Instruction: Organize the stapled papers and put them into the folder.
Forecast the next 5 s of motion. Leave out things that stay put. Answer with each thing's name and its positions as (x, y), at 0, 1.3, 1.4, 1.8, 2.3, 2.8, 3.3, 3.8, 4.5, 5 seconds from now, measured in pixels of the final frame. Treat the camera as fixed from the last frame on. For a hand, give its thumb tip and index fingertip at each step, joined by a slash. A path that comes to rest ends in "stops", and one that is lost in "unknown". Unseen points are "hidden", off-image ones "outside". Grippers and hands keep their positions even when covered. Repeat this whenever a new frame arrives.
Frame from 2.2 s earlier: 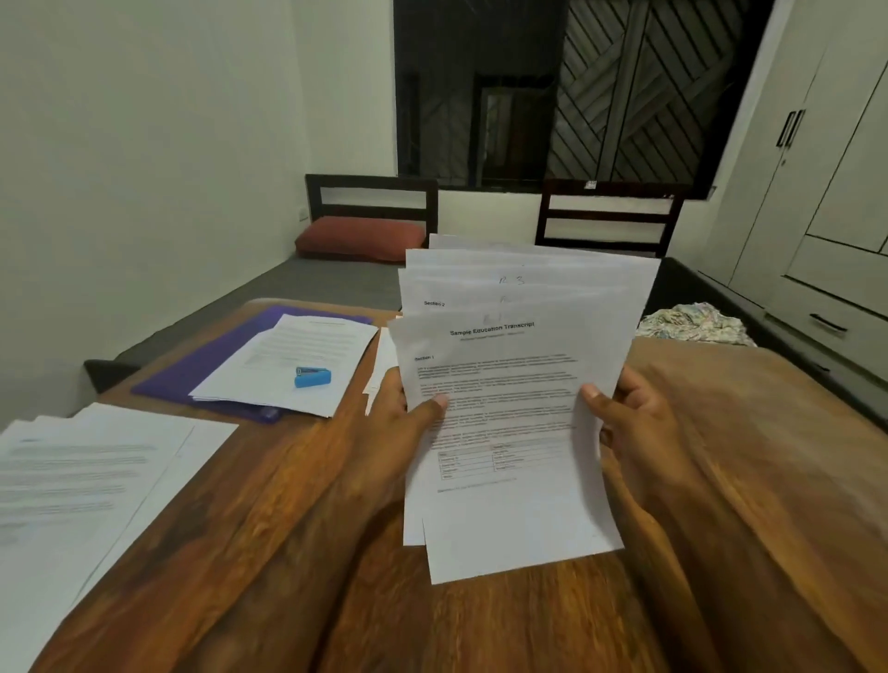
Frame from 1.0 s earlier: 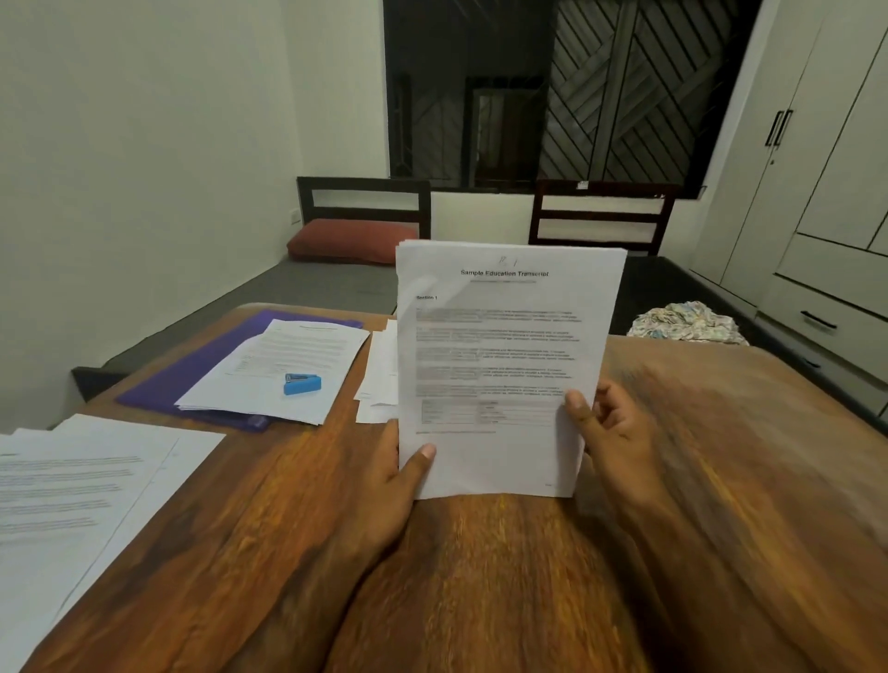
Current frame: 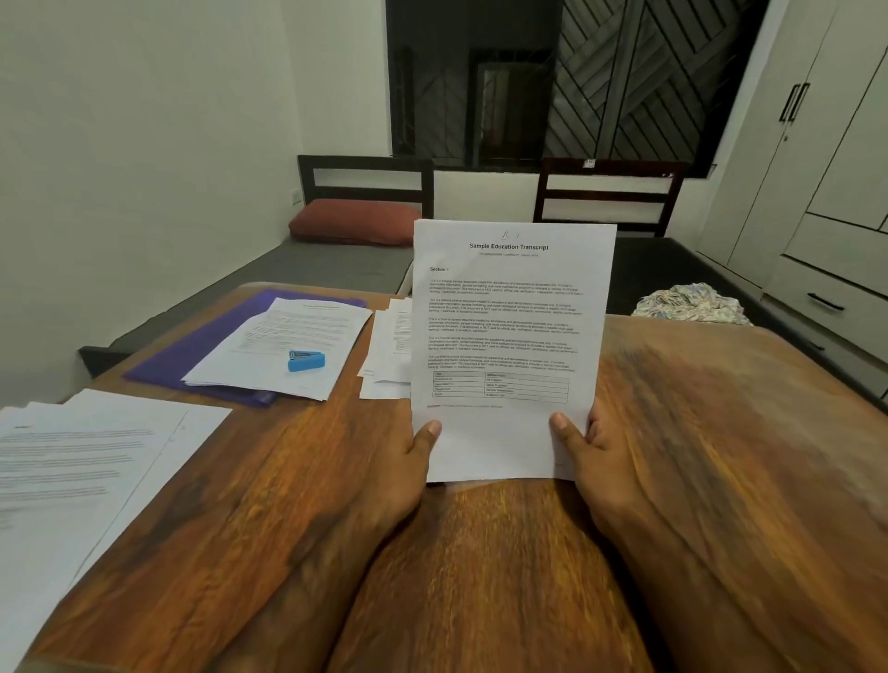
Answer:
stapled transcript paper set: (506, 354) (541, 509) (549, 487) (549, 487) (549, 487) (549, 487) (549, 487) (542, 542) stops
small blue stapler: (305, 361) (305, 361) (305, 361) (305, 361) (305, 361) (303, 371) (455, 380) (496, 380) (510, 392) (506, 392)
left hand: (437, 418)/(435, 397) (461, 540)/(430, 570) (451, 534)/(422, 566) (359, 474)/(346, 456) (274, 388)/(270, 390) (283, 390)/(281, 398) (283, 392)/(285, 402) (480, 407)/(470, 410) (483, 428)/(455, 411) (480, 429)/(468, 391)
right hand: (562, 415)/(563, 390) (591, 542)/(622, 520) (561, 532)/(585, 512) (397, 472)/(410, 466) (305, 372)/(310, 358) (289, 373)/(300, 356) (443, 382)/(453, 364) (498, 381)/(495, 371) (526, 387)/(504, 379) (516, 388)/(503, 378)

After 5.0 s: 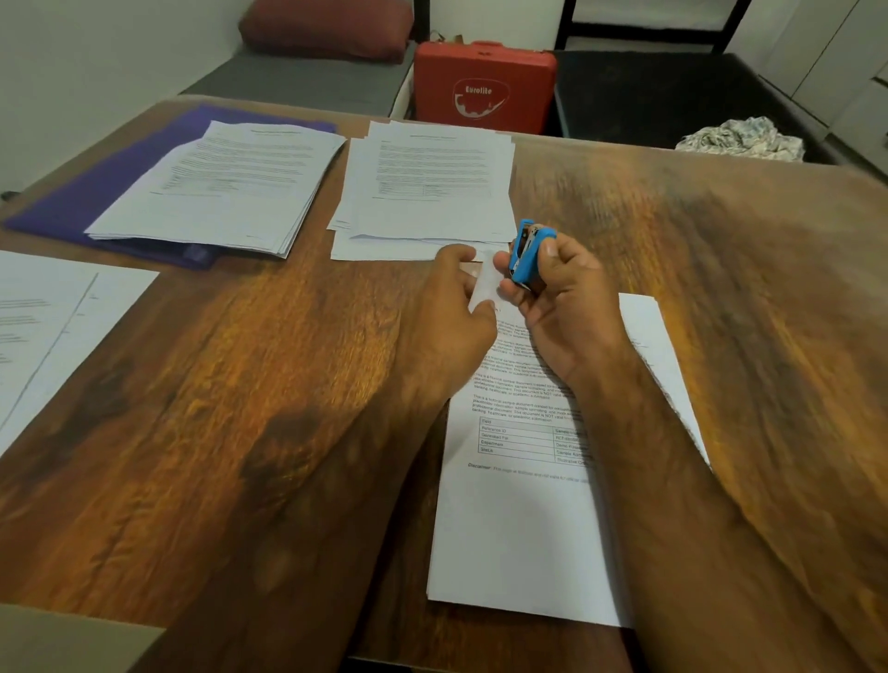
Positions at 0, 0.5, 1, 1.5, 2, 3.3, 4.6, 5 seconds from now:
stapled transcript paper set: (555, 430) (552, 430) (552, 430) (557, 429) (557, 433) (555, 439) (399, 380) (296, 291)
small blue stapler: (529, 253) (533, 252) (530, 251) (544, 268) (536, 269) (537, 270) (600, 280) (600, 280)
left hand: (491, 303)/(476, 252) (502, 285)/(483, 278) (493, 272)/(498, 278) (493, 283)/(496, 262) (488, 284)/(500, 270) (519, 274)/(515, 260) (277, 237)/(291, 232) (176, 226)/(194, 230)
right hand: (544, 247)/(527, 233) (547, 245)/(531, 233) (542, 243)/(529, 229) (532, 279)/(524, 256) (521, 291)/(522, 239) (519, 282)/(508, 261) (481, 260)/(527, 233) (385, 268)/(375, 264)

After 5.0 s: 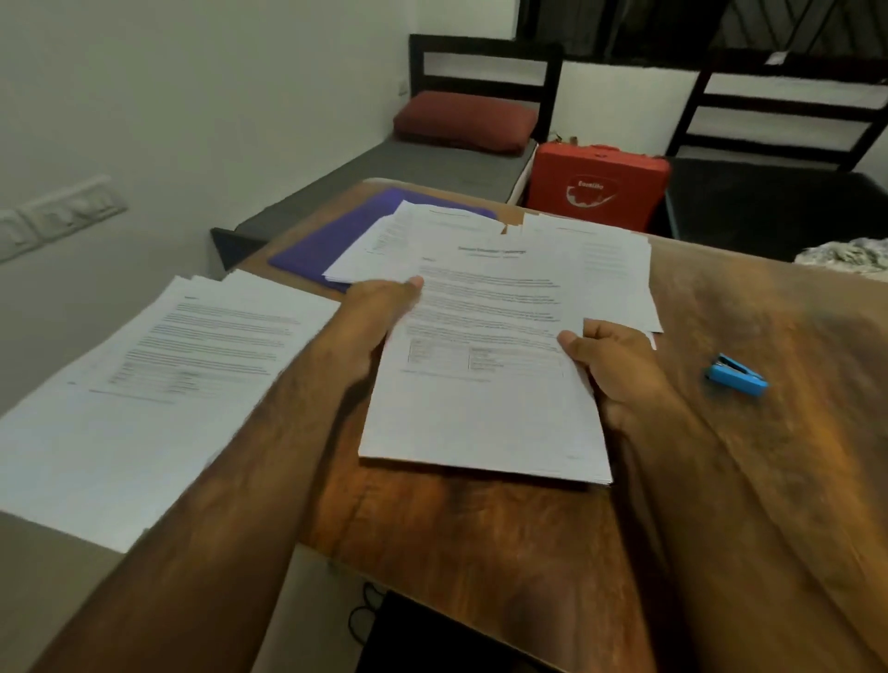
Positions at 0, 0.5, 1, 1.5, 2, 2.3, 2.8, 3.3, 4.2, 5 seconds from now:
stapled transcript paper set: (488, 344) (440, 235) (423, 248) stops
loose stack of printed papers: (166, 389) (166, 389) (166, 389) (166, 389) (166, 389) (166, 389) (166, 389) (166, 389) (226, 393) (384, 472)
left hand: (421, 284)/(424, 287) (365, 241)/(350, 226) (364, 242)/(344, 229) (582, 334)/(583, 336) (617, 332)/(608, 332) (676, 303)/(665, 290) (660, 306)/(646, 289) (386, 312)/(378, 309) (147, 371)/(102, 360) (332, 449)/(322, 398)
right hand: (562, 338)/(552, 333) (487, 223)/(488, 222) (505, 236)/(513, 233) (670, 341)/(673, 332) (702, 341)/(692, 335) (687, 287)/(677, 278) (662, 277)/(654, 261) (400, 310)/(395, 299) (278, 368)/(298, 342) (469, 432)/(463, 405)

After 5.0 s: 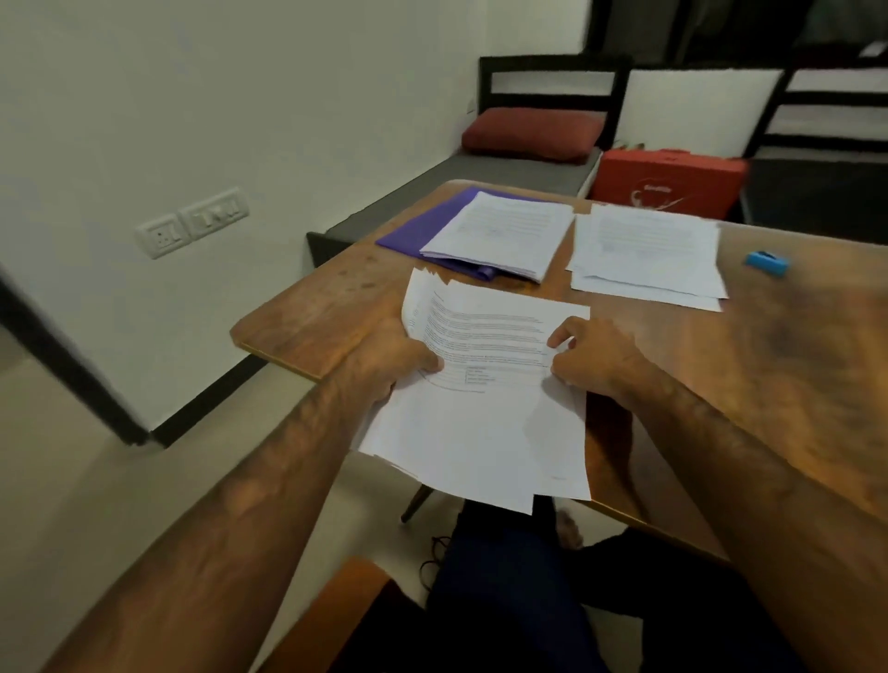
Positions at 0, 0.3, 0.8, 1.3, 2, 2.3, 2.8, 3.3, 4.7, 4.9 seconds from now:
loose stack of printed papers: (483, 389) (630, 418) (806, 447) (842, 433) stops
printed paper sheet: hidden hidden hidden (830, 458) (830, 458) (830, 463) (808, 442) (764, 411) (494, 420) (505, 424)
left hand: (446, 365)/(435, 329) (584, 390)/(580, 343) (751, 380)/(729, 370) (789, 357)/(766, 328) (790, 350)/(769, 333) (788, 349)/(787, 340) (770, 318)/(781, 313) (725, 300)/(707, 272) (484, 315)/(487, 299) (530, 307)/(522, 301)
right hand: (552, 362)/(546, 344) (719, 394)/(705, 376) (880, 412)/(871, 394) (841, 400)/(825, 381) outside/(882, 357) outside outside outside (607, 351)/(618, 359) (631, 342)/(637, 353)

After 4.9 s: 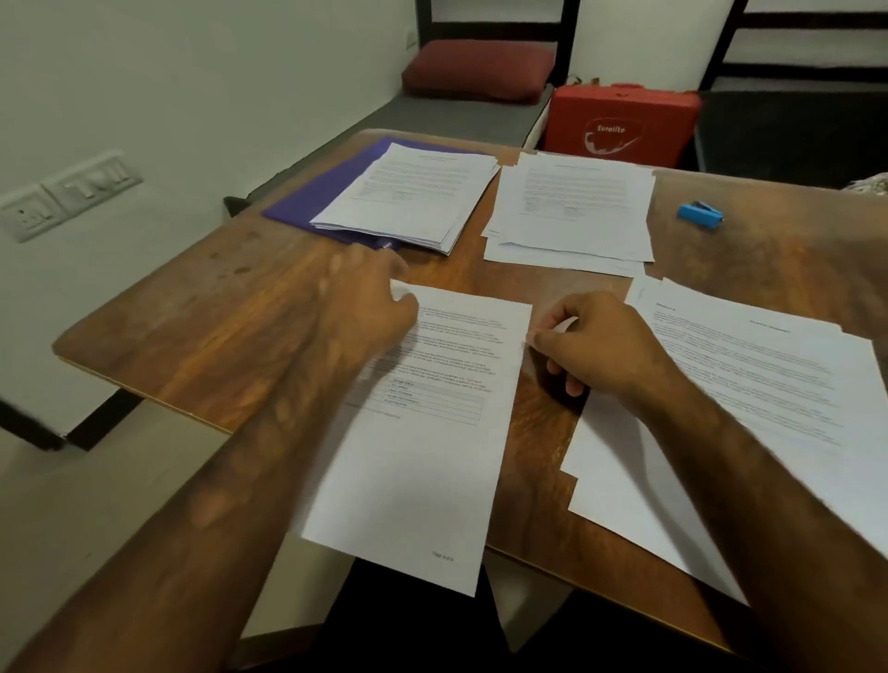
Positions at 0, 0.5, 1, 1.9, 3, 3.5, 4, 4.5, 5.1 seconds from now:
printed paper sheet: (423, 413) (354, 391) stops
printed paper sheet: hidden hidden (704, 453) (723, 405) outside outside stops
health report title sheet: hidden hidden hidden hidden (792, 434) (792, 434) (792, 434) (775, 434) (757, 375)
left hand: (415, 293)/(409, 284) (679, 321)/(671, 302) (693, 324)/(668, 294) (700, 284)/(699, 272) outside outside (683, 332)/(654, 308) (703, 328)/(706, 309) (648, 270)/(656, 236)
right hand: (532, 327)/(538, 342) (712, 336)/(704, 342) (810, 346)/(802, 347) (812, 325)/(872, 290) outside outside (820, 377)/(854, 360) (813, 379)/(855, 350) (858, 322)/(867, 309)

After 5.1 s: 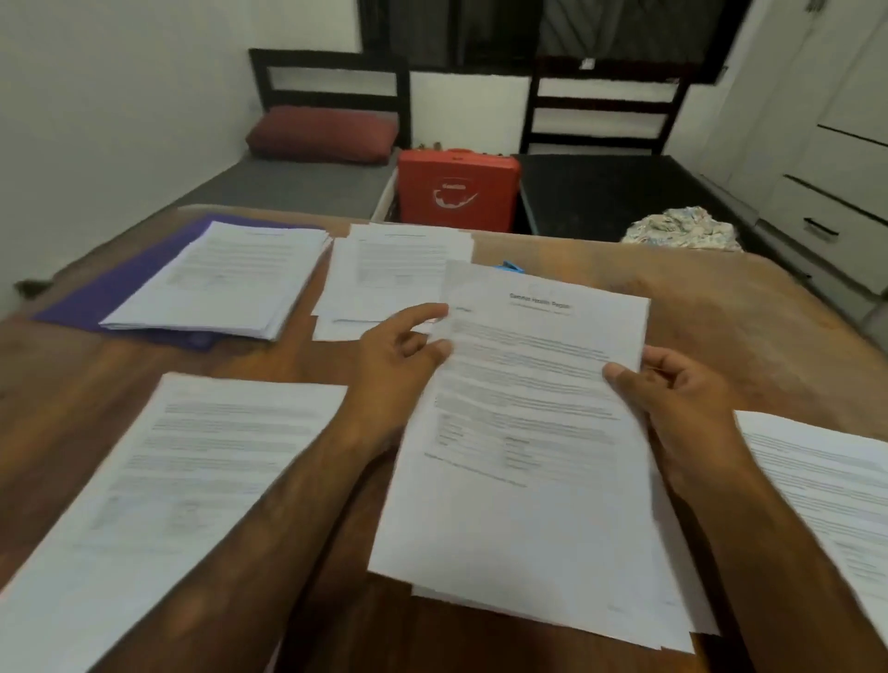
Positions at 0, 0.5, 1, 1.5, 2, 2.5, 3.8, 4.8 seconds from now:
printed paper sheet: (826, 500) (826, 500) (826, 500) (826, 500) (826, 500) (826, 500) (708, 321) (324, 424)
health report title sheet: (524, 444) (289, 566) (106, 606) (134, 567) (59, 565) (59, 565) (59, 565) (80, 617)
left hand: (444, 348)/(447, 315) (231, 431)/(242, 411) (93, 450)/(107, 427) (115, 437)/(101, 427) (378, 403)/(368, 428) (787, 534)/(730, 480) (535, 358)/(579, 384) (74, 495)/(22, 484)
right hand: (606, 370)/(612, 357) (399, 437)/(407, 415) (262, 457)/(294, 441) (260, 448)/(311, 413) (392, 418)/(411, 417) (785, 518)/(809, 531) (817, 377)/(826, 353) (357, 423)/(358, 404)

